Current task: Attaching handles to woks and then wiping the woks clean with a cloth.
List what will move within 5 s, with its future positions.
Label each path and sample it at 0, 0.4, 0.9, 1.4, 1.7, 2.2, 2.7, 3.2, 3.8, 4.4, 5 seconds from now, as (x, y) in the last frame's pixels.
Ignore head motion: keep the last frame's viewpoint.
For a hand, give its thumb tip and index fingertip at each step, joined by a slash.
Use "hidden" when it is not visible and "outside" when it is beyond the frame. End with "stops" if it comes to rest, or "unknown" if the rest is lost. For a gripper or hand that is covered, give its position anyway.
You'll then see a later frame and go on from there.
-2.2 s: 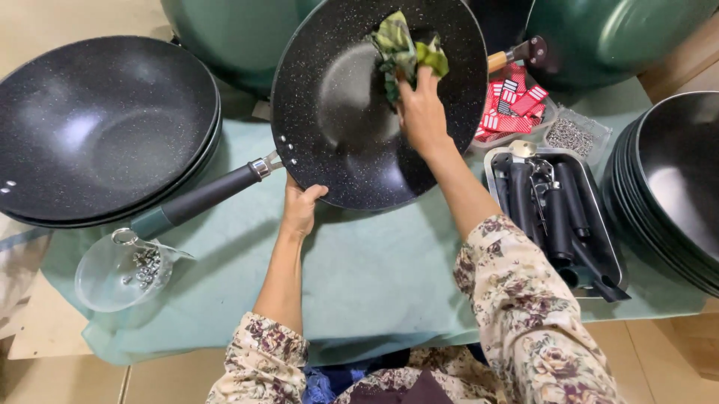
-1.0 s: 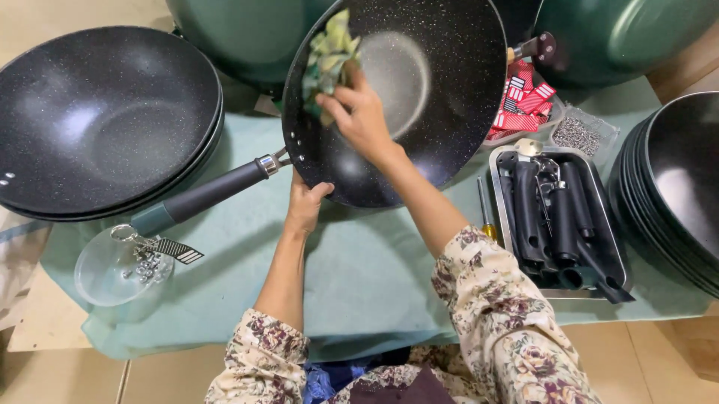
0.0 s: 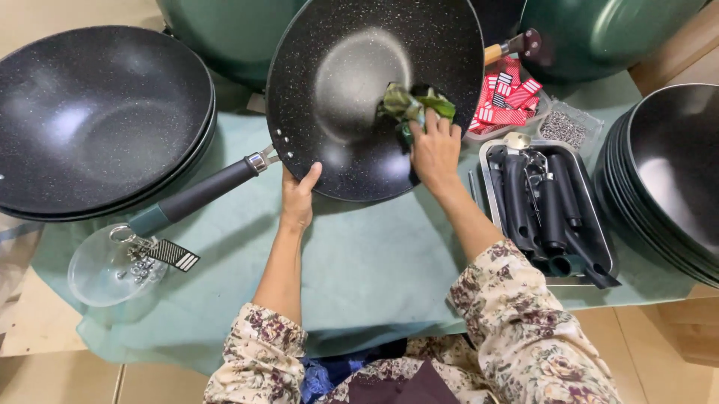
black speckled wok with long handle: (375, 90) (376, 87) (372, 87) (373, 89) (370, 86) (373, 90) (373, 90) (382, 91) (382, 92) (379, 92) (390, 88)
green patterned cloth: (413, 109) (360, 130) (317, 106) (314, 77) (376, 128) (385, 141) (397, 123) (404, 28) (376, 70) (317, 137) (365, 29)
left hand: (322, 165)/(301, 141) (324, 179)/(305, 148) (324, 181)/(309, 152) (325, 182)/(310, 151) (324, 185)/(304, 151) (329, 186)/(306, 151) (330, 188)/(309, 155) (330, 182)/(319, 166) (330, 186)/(315, 163) (330, 183)/(315, 158) (330, 183)/(319, 162)
right hand: (412, 141)/(408, 129) (368, 156)/(362, 144) (328, 133)/(318, 122) (313, 115)/(310, 94) (386, 157)/(377, 144) (375, 167)/(376, 152) (392, 149)/(391, 138) (390, 66)/(398, 28) (380, 99)/(366, 85) (336, 154)/(316, 146) (354, 49)/(366, 8)

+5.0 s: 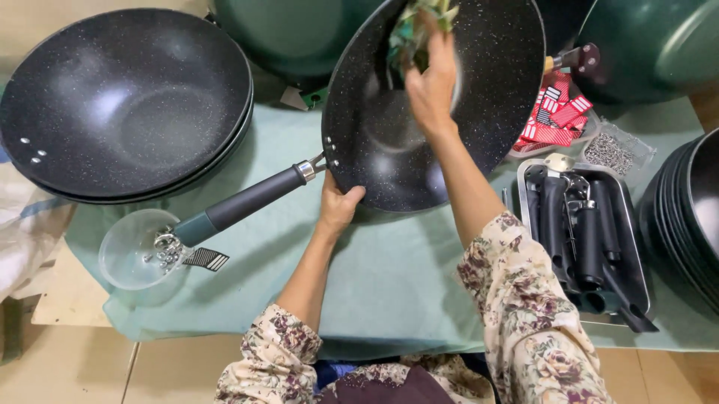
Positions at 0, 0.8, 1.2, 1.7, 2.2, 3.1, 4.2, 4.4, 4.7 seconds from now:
black speckled wok with long handle: (434, 94) (437, 100) (425, 103) (427, 105) (429, 105) (423, 108) (415, 103) stops
green patterned cloth: (418, 31) (243, 181) (228, 195) (243, 179) (275, 166) (357, 122) (416, 48) (356, 130) (438, 87)
left hand: (360, 186)/(351, 164) (358, 188)/(339, 172) (354, 187)/(338, 170) (353, 192)/(335, 175) (352, 190)/(336, 171) (348, 190)/(332, 160) stops
right hand: (403, 52)/(423, 9) (254, 216)/(239, 191) (243, 226)/(227, 201) (258, 215)/(243, 191) (276, 208)/(264, 185) (354, 159)/(349, 135) (422, 94)/(407, 64) (379, 151)/(357, 144) (441, 121)/(425, 108)

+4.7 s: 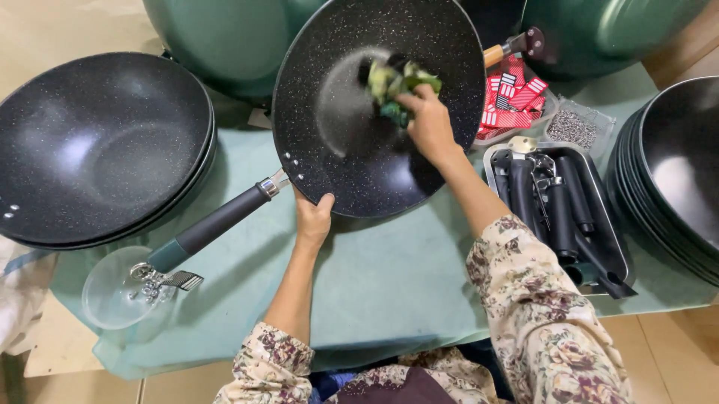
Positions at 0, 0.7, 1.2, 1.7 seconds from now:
green patterned cloth: (400, 86) (320, 83) (409, 131) (413, 144)
right hand: (408, 118)/(391, 108) (321, 94)/(318, 83) (407, 159)/(405, 142) (412, 179)/(405, 165)

